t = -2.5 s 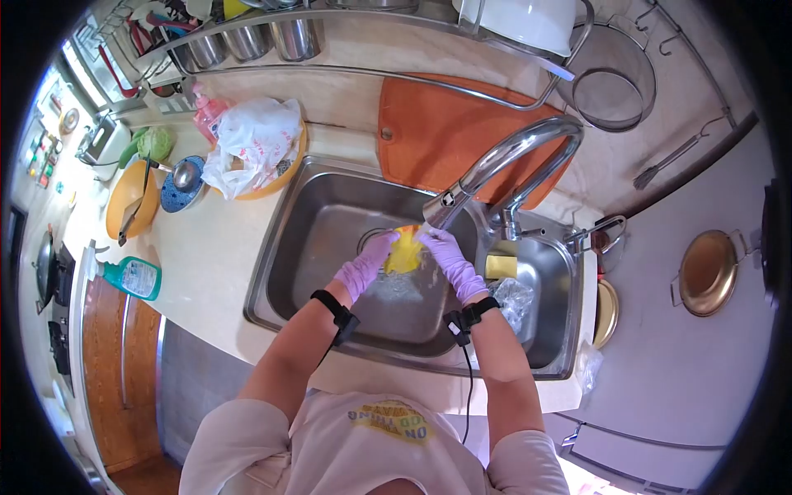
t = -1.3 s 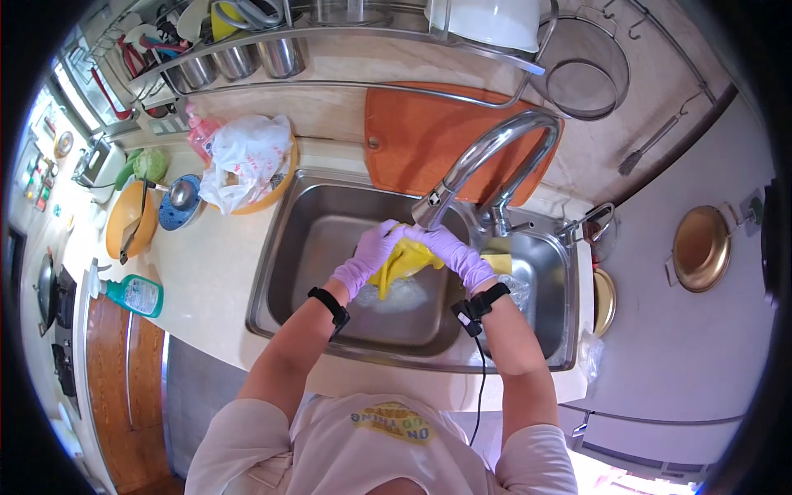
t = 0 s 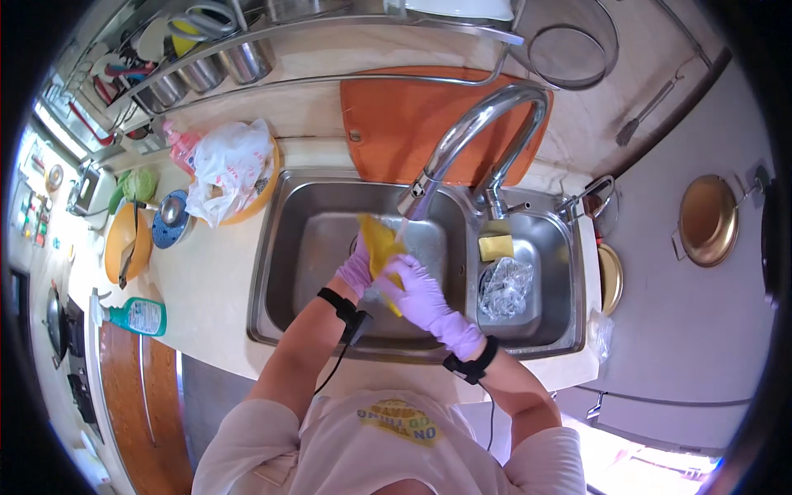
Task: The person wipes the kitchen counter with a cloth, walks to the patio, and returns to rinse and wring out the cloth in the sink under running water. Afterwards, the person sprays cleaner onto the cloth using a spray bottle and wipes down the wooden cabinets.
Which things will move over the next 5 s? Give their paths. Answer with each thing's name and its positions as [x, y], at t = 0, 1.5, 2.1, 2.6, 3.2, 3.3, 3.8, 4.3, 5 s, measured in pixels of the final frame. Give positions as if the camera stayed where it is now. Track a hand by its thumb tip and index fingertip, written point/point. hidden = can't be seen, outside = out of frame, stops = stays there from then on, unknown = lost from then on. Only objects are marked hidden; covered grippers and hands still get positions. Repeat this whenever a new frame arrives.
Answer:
yellow cloth: [381, 251] [413, 252] [430, 233] [409, 240] [406, 251] [406, 252] [392, 262] [386, 269] [395, 262]
left hand: [376, 219]/[394, 220] [406, 234]/[400, 212] [406, 229]/[397, 215] [398, 232]/[398, 209] [385, 204]/[409, 209] [378, 204]/[405, 214] [387, 206]/[398, 219] [392, 223]/[396, 239] [402, 242]/[400, 247]
right hand: [379, 279]/[383, 269] [401, 229]/[403, 226] [466, 210]/[457, 217] [519, 199]/[513, 205] [387, 265]/[390, 252] [392, 256]/[390, 254] [393, 255]/[384, 264] [376, 275]/[380, 279] [397, 278]/[411, 269]

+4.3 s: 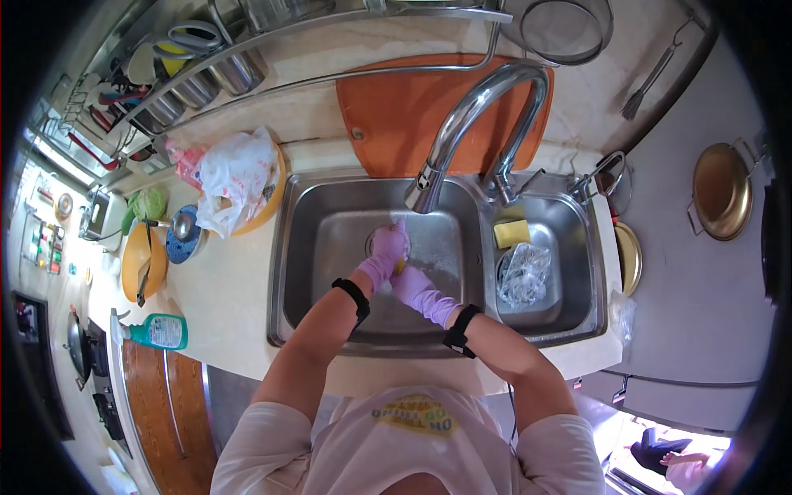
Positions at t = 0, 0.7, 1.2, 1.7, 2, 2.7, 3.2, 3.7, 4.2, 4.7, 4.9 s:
yellow cloth: [401, 265] [409, 257] [455, 259] [415, 295] [367, 317] [449, 477] [424, 397] [561, 361] [584, 358] [454, 396] [432, 433]
left hand: [403, 217]/[408, 233] [415, 236]/[413, 242] [444, 266]/[441, 256] [399, 293]/[396, 287] [320, 292]/[326, 291] [418, 475]/[421, 469] [366, 434]/[368, 418] [337, 404]/[342, 390] [331, 409]/[341, 402] [393, 428]/[399, 408] [416, 421]/[417, 393]
right hand: [392, 272]/[396, 275] [412, 273]/[426, 263] [486, 246]/[489, 242] [431, 285]/[424, 277] [412, 322]/[416, 312] [486, 476]/[497, 467] [417, 385]/[456, 378] [583, 351]/[604, 356] [600, 347]/[620, 357] [445, 392]/[468, 379] [446, 433]/[456, 409]

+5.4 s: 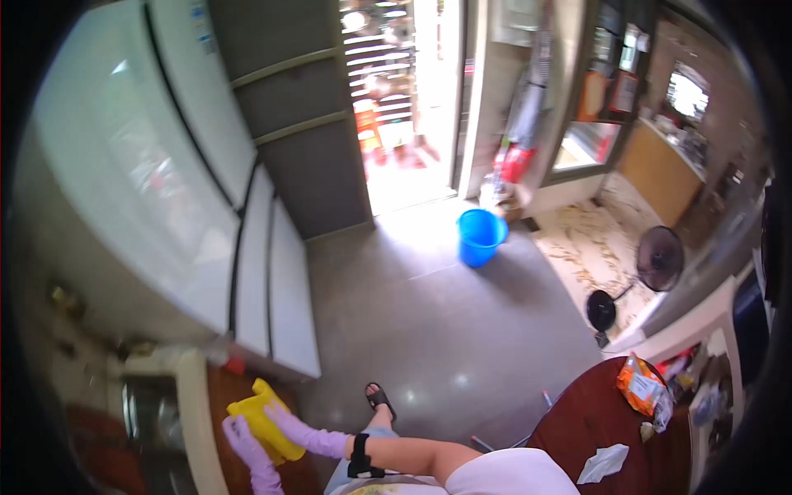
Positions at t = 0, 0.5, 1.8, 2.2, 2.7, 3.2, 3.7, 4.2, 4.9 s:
yellow cloth: [265, 422] [395, 211] [410, 79] [393, 76] hidden hidden hidden hidden hidden
left hand: [239, 414]/[240, 413] [417, 215]/[414, 207] [381, 89]/[378, 89] [378, 90]/[374, 91] [379, 102]/[375, 107] [375, 113]/[370, 118] [382, 123]/[377, 129] [410, 165]/[407, 175] [442, 294]/[444, 311]
right hand: [265, 404]/[260, 396] [390, 230]/[376, 233] [405, 82]/[401, 80] [392, 81]/[384, 78] unknown

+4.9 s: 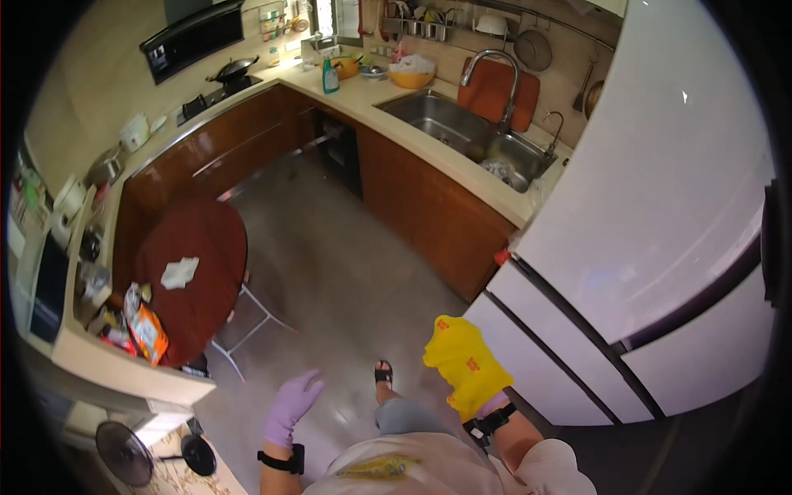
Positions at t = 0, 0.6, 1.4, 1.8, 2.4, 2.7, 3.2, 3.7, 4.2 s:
yellow cloth: hidden hidden [486, 146] [528, 158] [482, 128] [440, 89] [453, 111] [489, 133] [486, 138]
left hand: [321, 383]/[317, 370] [302, 221]/[302, 221] [374, 128]/[375, 128] [376, 121]/[377, 121] [381, 114]/[379, 118] [375, 114]/[375, 116] [368, 111]/[369, 112] [371, 110]/[372, 110] [359, 110]/[360, 111]

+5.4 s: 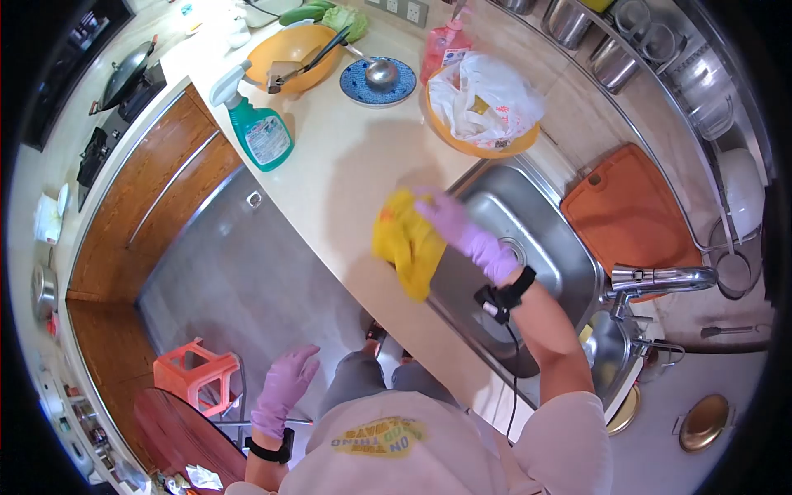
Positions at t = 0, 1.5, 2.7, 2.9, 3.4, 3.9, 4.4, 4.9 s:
yellow cloth: [407, 240] [543, 443] [572, 452] [565, 452] [553, 453] [544, 485] [639, 389] [619, 405]
left hand: [316, 362]/[315, 348] [406, 423]/[417, 412] [442, 442]/[453, 434] [447, 441]/[458, 434] [514, 482]/[524, 477] [565, 469]/[564, 477] [642, 392]/[644, 377] [620, 408]/[628, 390]
right hand: [413, 210]/[411, 198] [540, 444]/[561, 436] [578, 449]/[587, 456] [567, 452]/[578, 456] [555, 455]/[566, 455] outside/[562, 487] outside outside

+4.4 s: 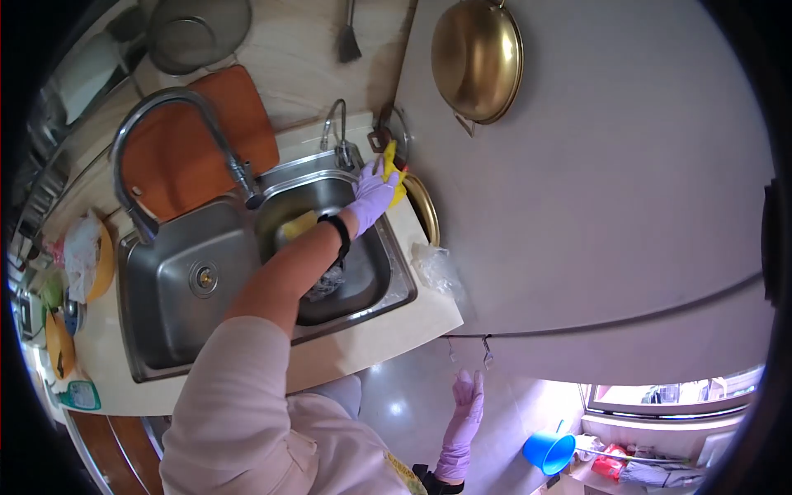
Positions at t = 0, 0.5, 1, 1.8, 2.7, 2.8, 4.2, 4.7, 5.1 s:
yellow cloth: [391, 174] [398, 211] [366, 189] [362, 270] [268, 200] [264, 207] [665, 386] [680, 368] [686, 350]
left hand: [392, 172]/[379, 163] [403, 210]/[384, 192] [373, 194]/[364, 178] [359, 249]/[370, 259] [271, 194]/[276, 190] [261, 199]/[267, 194] [674, 370]/[674, 372] [685, 355]/[683, 357] [688, 341]/[685, 344]
right hand: [482, 391]/[478, 370] [480, 383]/[472, 368] [480, 383]/[470, 372] [453, 358]/[441, 348] [453, 386]/[449, 374] [463, 414]/[461, 399] [621, 443]/[616, 439] [673, 380]/[669, 378] [697, 330]/[695, 326]

